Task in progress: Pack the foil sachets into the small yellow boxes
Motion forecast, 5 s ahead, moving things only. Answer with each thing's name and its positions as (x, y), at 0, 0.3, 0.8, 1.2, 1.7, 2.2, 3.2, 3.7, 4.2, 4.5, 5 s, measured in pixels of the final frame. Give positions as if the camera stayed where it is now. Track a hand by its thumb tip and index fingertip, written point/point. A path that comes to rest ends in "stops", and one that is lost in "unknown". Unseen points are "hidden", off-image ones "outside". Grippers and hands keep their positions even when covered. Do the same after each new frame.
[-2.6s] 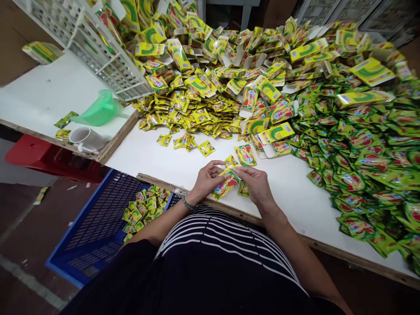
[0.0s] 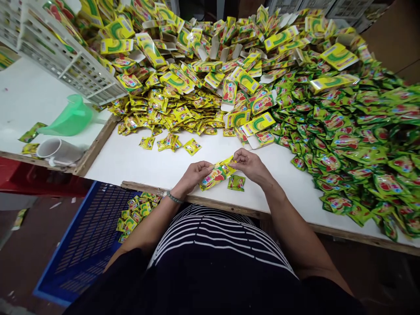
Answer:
green foil sachet: (236, 183) (236, 183) (242, 169) (230, 171) (225, 172) hidden hidden hidden hidden hidden hidden
yellow foil sachet: (192, 147) (192, 147) (192, 147) (192, 147) (192, 147) (192, 147) (192, 147) (192, 147) (192, 147) (192, 147) (210, 150)
green foil sachet: hidden hidden hidden hidden hidden hidden hidden hidden hidden (290, 177) (280, 185)
left hand: (216, 169)/(215, 170) (223, 173)/(219, 168) (219, 178)/(217, 173) (221, 178)/(221, 172) (223, 177)/(221, 171) (219, 166)/(213, 155) (223, 173)/(220, 162) (217, 158)/(214, 153) (135, 165)/(134, 160) (194, 145)/(189, 136) (212, 159)/(208, 145)
right hand: (228, 165)/(235, 162) (226, 167)/(230, 168) (237, 171)/(238, 171) (230, 169)/(228, 170) (226, 170)/(228, 155) (232, 162)/(234, 156) (226, 172)/(222, 170) (215, 164)/(209, 156) (293, 140)/(304, 137) (260, 158)/(262, 153) (279, 159)/(280, 158)

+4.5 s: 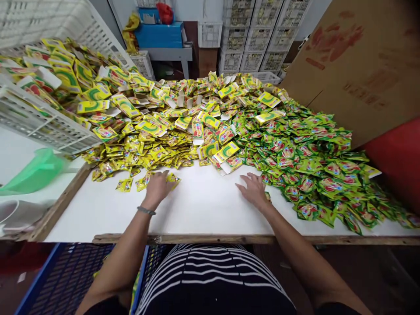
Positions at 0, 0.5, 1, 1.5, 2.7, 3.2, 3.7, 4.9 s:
small yellow box: (231, 164) (231, 164) (231, 164) (231, 164) hidden (212, 178) (206, 201) (206, 222)
yellow foil sachet: (173, 179) (191, 184) (199, 192) (206, 193) hidden (217, 186) (210, 180) hidden
green foil sachet: (266, 196) (261, 208) stops
green foil sachet: hidden hidden (267, 178) (243, 180) hidden (227, 182) (219, 175) (206, 206)
left hand: (175, 181)/(170, 174) (195, 191)/(190, 178) (200, 192)/(195, 187) (208, 190)/(202, 186) (221, 180)/(217, 186) (213, 183)/(207, 188) (212, 193)/(206, 189) (216, 213)/(210, 208)
right hand: (238, 183)/(239, 177) (254, 181)/(255, 180) (262, 175)/(261, 177) (239, 177)/(243, 172) unknown

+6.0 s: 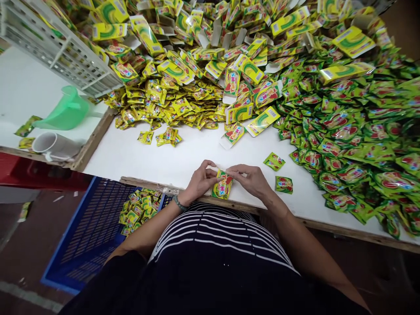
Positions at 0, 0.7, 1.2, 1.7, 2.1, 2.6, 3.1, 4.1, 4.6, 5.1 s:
small yellow box: (222, 185) (222, 186) (150, 183) hidden hidden hidden hidden hidden hidden hidden
small yellow box: (233, 136) (233, 136) (233, 136) (233, 136) (233, 136) (233, 136) (235, 138) (226, 171) (226, 173) (225, 174)
green foil sachet: (274, 162) (274, 162) (271, 159) (246, 168) (237, 162) (234, 158) (261, 156) (252, 156) (248, 156) (241, 156)
yellow foil sachet: (173, 136) (173, 136) (173, 136) (190, 145) (214, 154) (224, 160) (252, 157) (242, 162) (238, 162) (234, 161)
yellow foil sachet: (162, 139) (162, 139) (162, 139) (189, 153) (210, 165) (196, 157) stops
left hand: (224, 179)/(217, 169) (224, 181)/(223, 174) (161, 171)/(163, 167) (193, 148)/(191, 142) (212, 156)/(210, 149) (227, 163)/(225, 155) (228, 145)/(228, 141) (236, 168)/(232, 165) stops
right hand: (229, 171)/(227, 172) (229, 179)/(225, 175) (270, 157)/(272, 150) (243, 167)/(245, 160) (233, 160)/(237, 160) (231, 157)/(235, 156) (260, 152)/(264, 153) (248, 158)/(248, 154) (246, 158)/(243, 155) (240, 159)/(241, 153)

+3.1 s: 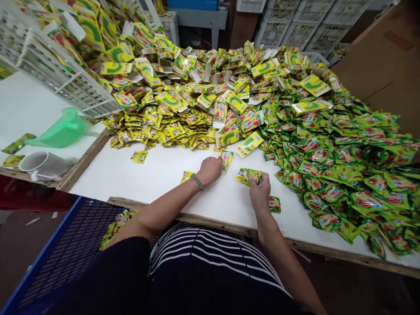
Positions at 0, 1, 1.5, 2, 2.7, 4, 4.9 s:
small yellow box: (226, 160) (217, 192) (217, 194) (216, 196) (218, 195) (215, 191) (223, 208)
green foil sachet: (251, 177) (241, 178) (237, 178) (230, 178) (228, 182) hidden hidden
yellow foil sachet: (242, 178) (232, 184) (228, 183) (224, 183) hidden hidden hidden
left hand: (220, 166)/(220, 162) (227, 190)/(223, 186) (227, 190)/(225, 184) (227, 191)/(223, 184) (229, 193)/(228, 182) (220, 183)/(213, 172) (224, 200)/(217, 190)
right hand: (249, 174)/(253, 174) (238, 180)/(238, 175) (235, 179)/(233, 176) (230, 181)/(231, 175) (231, 181)/(231, 183) (224, 187)/(225, 179) (226, 194)/(225, 194)

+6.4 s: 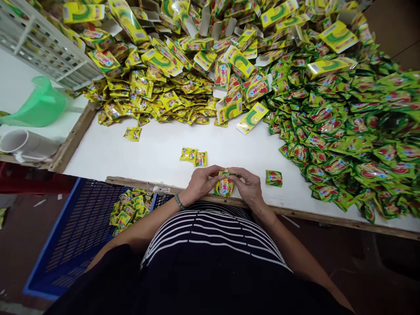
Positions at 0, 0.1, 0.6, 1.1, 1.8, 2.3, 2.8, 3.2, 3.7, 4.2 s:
small yellow box: (230, 112) (230, 112) (230, 112) (230, 112) (230, 112) (230, 112) (230, 112) (232, 104) (225, 151) (217, 177)
green foil sachet: (274, 178) (274, 178) (246, 173) (234, 169) (230, 166) (254, 156) (300, 137) (262, 144) (241, 154) (236, 155)
yellow foil sachet: (188, 155) (188, 155) (188, 155) (191, 146) (201, 153) stops
yellow foil sachet: (201, 159) (201, 159) (201, 159) (202, 153) (220, 172) (237, 158) hidden hidden hidden (226, 163)
left hand: (227, 177)/(228, 173) (225, 174)/(225, 170) (173, 160)/(171, 143) (201, 150)/(195, 144) (227, 159)/(223, 163) (245, 157)/(235, 154) (227, 125)/(223, 120) (227, 119)/(227, 104) (223, 147)/(219, 148) (222, 174)/(216, 167)
right hand: (228, 176)/(226, 172) (229, 176)/(227, 169) (247, 170)/(251, 162) (235, 167)/(239, 158) (228, 170)/(232, 157) (242, 159)/(240, 159) (286, 135)/(288, 139) (254, 146)/(254, 144) (227, 160)/(224, 154) (230, 157)/(230, 157)

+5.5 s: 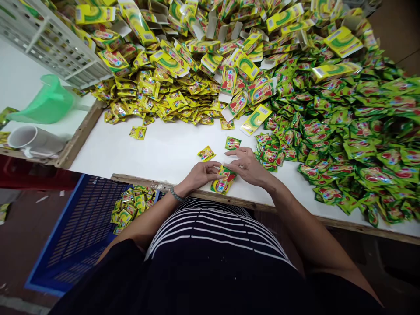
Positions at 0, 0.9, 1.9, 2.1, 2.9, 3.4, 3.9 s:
yellow foil sachet: (207, 153) (207, 153) (207, 153) (207, 153) (207, 153) (207, 153) (216, 150)
green foil sachet: (233, 143) (233, 143) (233, 143) (233, 143) (233, 143) (231, 147) (224, 149)
left hand: (226, 178)/(225, 169) (222, 174)/(216, 165) (224, 175)/(221, 164) (225, 177)/(222, 163) (215, 171)/(215, 166) (195, 155)/(188, 154) (218, 151)/(216, 147)
right hand: (227, 166)/(226, 173) (227, 169)/(225, 169) (229, 171)/(225, 172) (226, 169)/(223, 171) (226, 170)/(222, 166) (230, 146)/(235, 144) (221, 148)/(224, 145)

